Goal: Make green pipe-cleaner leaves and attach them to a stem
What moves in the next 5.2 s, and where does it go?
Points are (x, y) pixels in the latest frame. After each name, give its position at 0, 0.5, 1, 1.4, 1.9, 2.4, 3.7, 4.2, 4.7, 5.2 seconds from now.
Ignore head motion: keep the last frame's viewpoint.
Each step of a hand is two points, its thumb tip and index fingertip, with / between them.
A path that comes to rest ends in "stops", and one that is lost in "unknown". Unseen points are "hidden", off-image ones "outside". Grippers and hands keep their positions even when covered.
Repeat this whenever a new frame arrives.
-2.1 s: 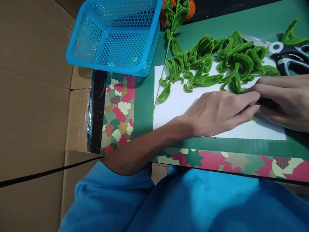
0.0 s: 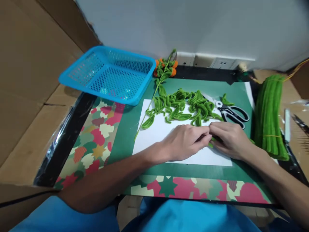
left hand: (211, 137)/(203, 144) (210, 136)/(198, 142) (209, 128)/(200, 138) (210, 127)/(201, 137) (210, 130)/(200, 140) (210, 132)/(200, 141) (210, 137)/(199, 143) (210, 137)/(198, 144) (210, 138)/(199, 145) (211, 139)/(201, 146)
right hand: (209, 134)/(214, 140) (206, 134)/(210, 139) (207, 136)/(211, 141) (207, 137)/(210, 141) (208, 137)/(213, 142) (206, 136)/(211, 141) (206, 138)/(210, 141) (206, 139)/(208, 141) stops

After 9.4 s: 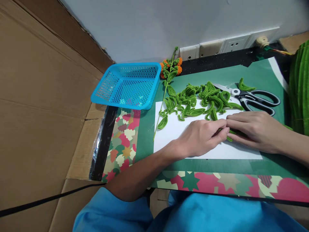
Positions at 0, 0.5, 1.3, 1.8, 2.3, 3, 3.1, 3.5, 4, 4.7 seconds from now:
green pipe-cleaner stem with leaves: (232, 132) (232, 132) (229, 127) (225, 123) (228, 118) (226, 117) (226, 116) (226, 114) (227, 115) (229, 115)
left hand: (229, 130)/(221, 138) (229, 130)/(218, 138) (228, 123)/(219, 133) (223, 116)/(215, 129) (225, 116)/(216, 131) (225, 121)/(216, 129) (224, 119)/(215, 128) (225, 118)/(214, 129) (226, 120)/(218, 130) (228, 117)/(216, 130)
right hand: (226, 133)/(227, 133) (226, 132)/(227, 133) (226, 129)/(233, 135) (226, 126)/(233, 130) (230, 121)/(236, 131) (229, 119)/(236, 129) (228, 118)/(231, 124) (230, 115)/(226, 114) (231, 115)/(223, 110) (230, 116)/(230, 117)

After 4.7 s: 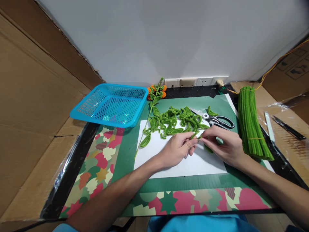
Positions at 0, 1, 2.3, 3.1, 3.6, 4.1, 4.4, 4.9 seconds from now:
green pipe-cleaner stem with leaves: (201, 137) (204, 141) (199, 139) (198, 136) (195, 134) (194, 128) stops
left hand: (201, 139)/(193, 150) (202, 144)/(197, 151) (197, 138)/(195, 143) (197, 138)/(191, 149) (198, 136)/(188, 147) (193, 130)/(190, 134) (191, 131)/(185, 139) (190, 131)/(186, 141)
right hand: (202, 138)/(202, 139) (204, 142)/(206, 145) (199, 142)/(199, 144) (202, 139)/(199, 141) (199, 137)/(196, 138) (196, 132)/(194, 133) (196, 132)/(193, 129) (192, 131)/(191, 132)

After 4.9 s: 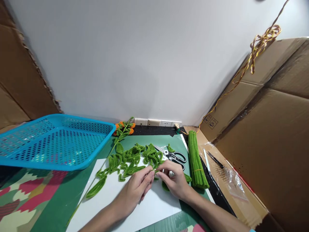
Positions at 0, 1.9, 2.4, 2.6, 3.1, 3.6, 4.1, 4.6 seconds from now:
green pipe-cleaner stem with leaves: (157, 171) hidden (160, 171) (160, 168) (162, 163) (159, 167) (159, 170) (161, 170)

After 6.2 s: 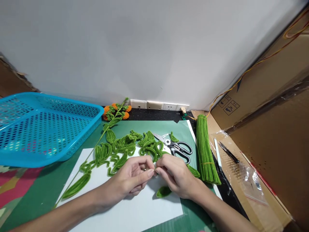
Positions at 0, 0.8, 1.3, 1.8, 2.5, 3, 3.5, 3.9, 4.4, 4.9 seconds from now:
left hand: (155, 171)/(151, 175) (162, 172)/(158, 180) (162, 175)/(156, 179) (160, 174)/(156, 178) (155, 180)/(155, 183) (154, 172)/(150, 179) (152, 169)/(148, 179) (153, 172)/(146, 184) (152, 171)/(146, 182) (156, 173)/(146, 186)
right hand: (158, 171)/(156, 175) (162, 172)/(163, 179) (163, 177)/(162, 179) (160, 170)/(163, 179) (152, 171)/(166, 180) (160, 163)/(164, 172) (158, 170)/(158, 173) (157, 167)/(157, 173) (160, 172)/(157, 172) (161, 172)/(158, 172)

